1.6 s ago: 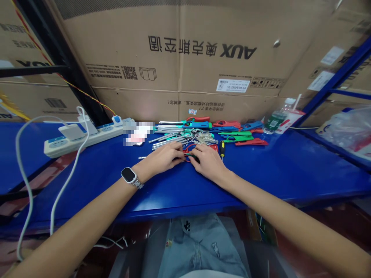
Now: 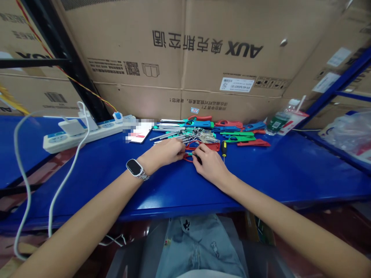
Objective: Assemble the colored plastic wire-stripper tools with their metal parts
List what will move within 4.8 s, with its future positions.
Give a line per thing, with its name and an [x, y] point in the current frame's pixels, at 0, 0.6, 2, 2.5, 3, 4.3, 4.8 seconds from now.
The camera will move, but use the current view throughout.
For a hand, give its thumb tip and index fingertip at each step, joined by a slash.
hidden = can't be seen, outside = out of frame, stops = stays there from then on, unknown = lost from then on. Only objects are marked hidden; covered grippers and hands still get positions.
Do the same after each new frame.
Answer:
red plastic cover half: [211, 147] [211, 147] [211, 147] [211, 147] [211, 147] [211, 144] [205, 153]
left hand: [181, 153]/[182, 156] [182, 156]/[182, 159] [173, 156]/[175, 157] [177, 155]/[179, 157] [179, 157]/[181, 156] [194, 146]/[192, 149] [189, 165]/[192, 150]
right hand: [194, 156]/[192, 157] [193, 160]/[190, 158] [183, 158]/[178, 158] [184, 157]/[178, 157] [184, 158]/[178, 156] [203, 149]/[199, 147] [202, 159]/[199, 153]

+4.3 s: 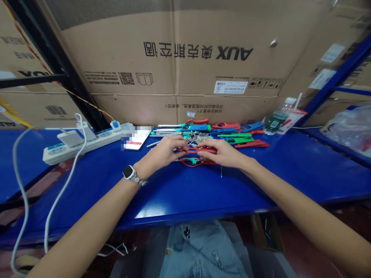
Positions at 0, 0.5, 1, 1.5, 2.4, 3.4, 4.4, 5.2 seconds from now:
red tool body with metal tube: [191, 161] [189, 163] [190, 163] [191, 161] [186, 161] [179, 153] [174, 151] [160, 148]
red plastic cover half: [201, 151] [198, 159] [198, 160] [198, 160] [189, 159] [182, 157] hidden hidden
left hand: [189, 152]/[187, 154] [186, 171]/[189, 155] [189, 172]/[189, 159] [196, 167]/[191, 161] [191, 163]/[187, 156] [178, 128]/[183, 141] [176, 152]/[172, 159] [163, 148]/[160, 156]
right hand: [199, 154]/[195, 151] [199, 164]/[196, 158] [198, 166]/[195, 158] [197, 166]/[195, 160] [194, 162]/[194, 158] [179, 164]/[181, 159] [190, 134]/[190, 135] [179, 135]/[182, 133]

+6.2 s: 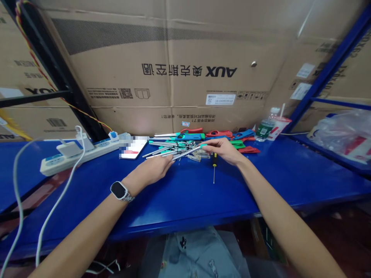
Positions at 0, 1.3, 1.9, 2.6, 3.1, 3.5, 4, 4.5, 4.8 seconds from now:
red tool body with metal tube: [172, 160] [178, 156] [175, 156] [181, 152] [187, 149] [185, 173] [183, 172] [178, 174] [178, 174]
red plastic cover half: hidden hidden hidden [177, 155] [184, 156] [190, 172] [190, 173] [184, 174] [184, 174]
black and yellow screwdriver: [214, 161] [214, 161] [214, 161] [214, 161] [214, 161] [214, 161] [215, 158] [216, 156] [193, 140]
small teal collar: [203, 145] [183, 152] [181, 150] [192, 143] [194, 133] hidden hidden hidden hidden
left hand: [173, 161]/[169, 166] [180, 160]/[179, 165] [177, 165]/[180, 144] [179, 160]/[175, 165] [188, 167]/[186, 162] [183, 166]/[174, 173] [184, 179]/[183, 171] [180, 168]/[182, 170] [177, 164]/[176, 167]
right hand: [202, 148]/[199, 145] [181, 157]/[180, 155] [169, 157]/[177, 155] [190, 137]/[195, 141] [177, 151]/[180, 151] [185, 178]/[184, 171] [199, 163]/[198, 156] [211, 157]/[214, 144] [188, 142]/[194, 136]

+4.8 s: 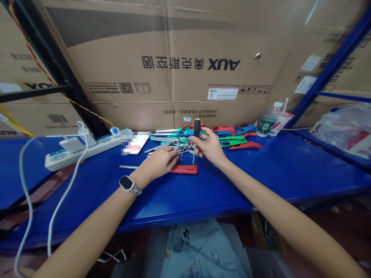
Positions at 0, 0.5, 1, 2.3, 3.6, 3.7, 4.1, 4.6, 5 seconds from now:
black and yellow screwdriver: [196, 134] [193, 141] [203, 136] [202, 133] [196, 138] [195, 137] [193, 138] [195, 136] [195, 135]
left hand: [179, 159]/[178, 162] [181, 174]/[177, 168] [183, 159]/[180, 155] [192, 170]/[188, 162] [189, 168]/[186, 164] [189, 167]/[186, 164] [189, 167]/[185, 164] [188, 165]/[184, 163] [202, 127]/[192, 123]
right hand: [190, 137]/[195, 131] [186, 143]/[191, 138] [194, 135]/[198, 132] [195, 135]/[200, 132] [186, 144]/[193, 141] [185, 145]/[191, 144] [180, 144]/[187, 142] [184, 143]/[188, 147] [178, 144]/[188, 143]

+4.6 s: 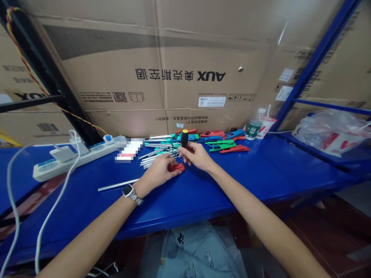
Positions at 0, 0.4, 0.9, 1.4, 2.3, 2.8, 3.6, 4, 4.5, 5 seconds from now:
red tool body with metal tube: [174, 168] [166, 171] [166, 171] [166, 171] [166, 171] [166, 171] [166, 171] [166, 171] [172, 169] [175, 169]
black and yellow screwdriver: [184, 142] [184, 142] [183, 144] [184, 143] [182, 142] [183, 141] [184, 142] [183, 142] [183, 142] [193, 138]
left hand: [181, 170]/[177, 168] [192, 134]/[183, 129] [189, 134]/[189, 131] [189, 131]/[190, 133] [187, 131]/[190, 133] [186, 132]/[191, 135] [190, 135]/[185, 134] [183, 142]/[180, 141] [181, 170]/[178, 168] [184, 172]/[180, 168]
right hand: [176, 149]/[180, 152] [171, 150]/[181, 149] [175, 150]/[181, 152] [176, 150]/[183, 151] [175, 150]/[181, 151] [176, 150]/[180, 150] [173, 152]/[184, 150] [176, 151]/[180, 150] [177, 149]/[179, 150] [182, 140]/[189, 144]

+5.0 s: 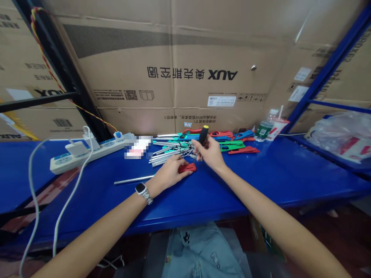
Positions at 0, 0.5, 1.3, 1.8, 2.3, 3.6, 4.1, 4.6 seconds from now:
red tool body with metal tube: [184, 168] [184, 172] [195, 137] [191, 132] stops
red plastic cover half: [188, 168] [189, 170] [203, 137] [196, 131] stops
black and yellow screwdriver: [203, 137] [218, 158] [216, 155] stops
green plastic shell half: [233, 147] [233, 147] [233, 147] [233, 147] [229, 144] [227, 136] [188, 168] [188, 176]
green plastic shell half: [230, 143] [230, 143] [230, 143] [230, 143] [230, 143] [232, 128] [191, 162] [179, 153]
left hand: [192, 171]/[189, 167] [185, 175]/[184, 171] [178, 139]/[183, 139] [174, 133]/[178, 134] [213, 141]/[213, 140] [217, 141]/[216, 135] [181, 167]/[186, 167] [169, 159]/[166, 167]
right hand: [192, 139]/[199, 143] [215, 155]/[221, 164] [203, 141]/[201, 137] [204, 132]/[201, 129] [230, 145]/[226, 142] [235, 141]/[226, 137] [202, 169]/[189, 160] [205, 172]/[187, 159]

